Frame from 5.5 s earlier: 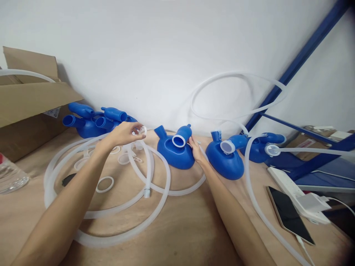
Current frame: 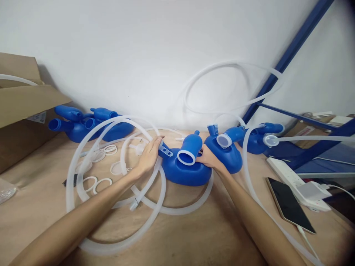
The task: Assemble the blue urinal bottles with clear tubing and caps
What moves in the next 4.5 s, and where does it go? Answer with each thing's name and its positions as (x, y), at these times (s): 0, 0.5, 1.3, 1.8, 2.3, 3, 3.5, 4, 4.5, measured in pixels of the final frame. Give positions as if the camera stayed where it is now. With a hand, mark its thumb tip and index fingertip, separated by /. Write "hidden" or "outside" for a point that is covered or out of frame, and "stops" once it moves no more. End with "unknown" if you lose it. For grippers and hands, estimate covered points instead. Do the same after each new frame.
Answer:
blue urinal bottle body: (186, 171) (187, 172) (186, 174) (186, 173) (191, 171) (193, 172) (195, 174) (190, 173) (187, 173)
blue urinal funnel receiver: (190, 148) (187, 148) (186, 151) (186, 149) (183, 177) (181, 176) (184, 168) (183, 149) (182, 147)
white plastic rim ring: (186, 157) (180, 156) (177, 160) (174, 157) (185, 198) (182, 196) (180, 183) (178, 165) (178, 157)
clear corrugated tube with cap: (103, 124) (108, 126) (111, 131) (108, 127) (109, 131) (108, 127) stops
left hand: (159, 139)/(165, 138) (162, 140)/(165, 143) (173, 148)/(176, 149) (171, 150)/(169, 150) (170, 150)/(167, 151) (169, 152)/(171, 147) (174, 175)/(191, 154) (173, 151)/(184, 143) (175, 162)/(176, 143)

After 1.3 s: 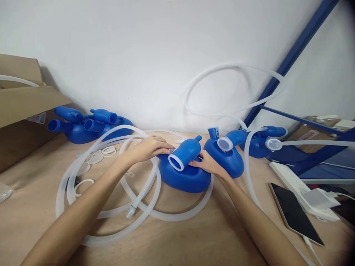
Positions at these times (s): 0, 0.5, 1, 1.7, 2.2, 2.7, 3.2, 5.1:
blue urinal bottle body: (185, 177) (185, 177) (191, 174) (193, 175) (195, 177) (189, 177) (187, 177) (185, 167)
blue urinal funnel receiver: (185, 153) (186, 151) (182, 180) (180, 179) (183, 171) (182, 152) (182, 149) (184, 144)
white plastic rim ring: (176, 163) (174, 159) (183, 203) (180, 200) (178, 188) (176, 168) (177, 159) (180, 154)
left hand: (172, 150)/(175, 151) (171, 152)/(168, 152) (169, 152)/(167, 153) (168, 154)/(170, 149) (173, 179)/(191, 157) (172, 154)/(184, 145) (174, 165)/(175, 145) unknown
right hand: (186, 161)/(183, 149) (187, 162)/(184, 147) (188, 163)/(182, 154) (188, 165)/(181, 152) (189, 164)/(181, 148) (191, 166)/(183, 151) (188, 164)/(181, 151) (189, 157)/(189, 134)

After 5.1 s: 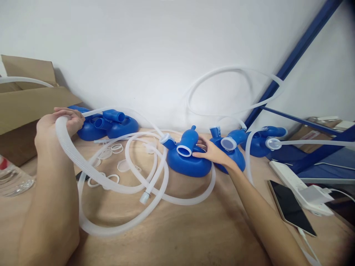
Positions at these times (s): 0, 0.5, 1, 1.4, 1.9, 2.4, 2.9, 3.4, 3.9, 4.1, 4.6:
clear corrugated tube with cap: hidden (49, 109) (71, 88) (199, 17) (93, 49) (117, 66) (166, 45) (159, 61) (81, 43) (85, 46) (60, 85)
metal wire hose clamp: hidden hidden hidden hidden (147, 174) (145, 159) (163, 144) (167, 116) (168, 121) (174, 129) (171, 131)
right hand: (192, 154)/(193, 133) (111, 231)/(109, 182) (92, 170)/(103, 160) (188, 99)/(183, 89) (164, 136)/(160, 111) (146, 130)/(146, 122) (206, 96)/(200, 92) (200, 99)/(200, 85) (171, 108)/(166, 102) (174, 107)/(171, 106) (162, 126)/(155, 108)

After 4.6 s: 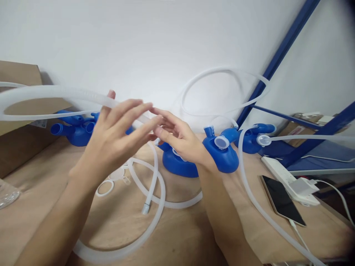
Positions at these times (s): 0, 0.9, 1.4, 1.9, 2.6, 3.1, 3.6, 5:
blue urinal bottle body: (180, 164) (180, 164) (180, 164) (180, 164) (186, 166) (187, 169) (187, 177) (182, 174)
blue urinal funnel receiver: (178, 149) (178, 149) (178, 149) (178, 149) (185, 145) (186, 147) (180, 153) (202, 143)
white plastic rim ring: (177, 152) (177, 152) (177, 152) (177, 152) (189, 156) (191, 158) (181, 165) (230, 146)
clear corrugated tube with cap: (39, 92) (60, 121) (47, 120) (43, 132) (48, 126) (60, 124) (59, 127) (47, 127)
metal wire hose clamp: (164, 133) (159, 138) (153, 136) (155, 136) hidden hidden hidden (149, 136)
left hand: (149, 131)/(162, 121) (156, 140)/(161, 132) (154, 136)/(155, 131) (155, 135)/(159, 128) (159, 139)/(162, 133) (163, 146)/(167, 140) (166, 148)/(168, 139) (151, 134)/(154, 130)
right hand: (153, 129)/(146, 111) (161, 141)/(155, 128) (173, 138)/(174, 130) (180, 129)/(183, 121) (177, 141)/(181, 128) (178, 146)/(179, 130) (174, 149)/(174, 145) (202, 141)/(191, 130)

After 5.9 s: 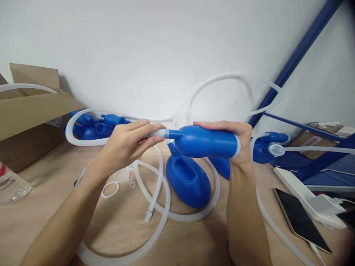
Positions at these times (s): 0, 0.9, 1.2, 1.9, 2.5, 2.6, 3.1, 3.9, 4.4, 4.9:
blue urinal funnel receiver: (206, 142) (215, 160) (207, 154) (211, 138) (218, 141) (212, 146) (213, 143) (209, 142) (181, 144) (104, 88)
white plastic rim ring: (237, 146) (255, 167) (242, 160) (245, 146) (251, 149) (247, 155) (247, 151) (242, 149) (209, 148) (130, 75)
clear corrugated tube with cap: (69, 132) (103, 133) (95, 140) (69, 122) (79, 132) (72, 141) (72, 140) (68, 142) (38, 133) (0, 153)
metal wire hose clamp: hidden hidden hidden (161, 124) (166, 131) (177, 140) (173, 135) (173, 134) (145, 140) hidden
left hand: (162, 137)/(164, 130) (178, 159)/(176, 157) (177, 150)/(171, 154) (166, 128)/(165, 143) (172, 139)/(157, 152) (178, 145)/(161, 155) (174, 141)/(158, 153) (176, 141)/(161, 152) (161, 156)/(158, 129) (107, 114)/(91, 87)
right hand: (203, 140)/(191, 123) (216, 154)/(207, 144) (206, 149)/(199, 140) (205, 141)/(210, 121) (216, 138)/(216, 126) (211, 143)/(211, 131) (212, 138)/(212, 128) (207, 140)/(209, 127) (179, 144)/(177, 124) (126, 182)/(124, 175)

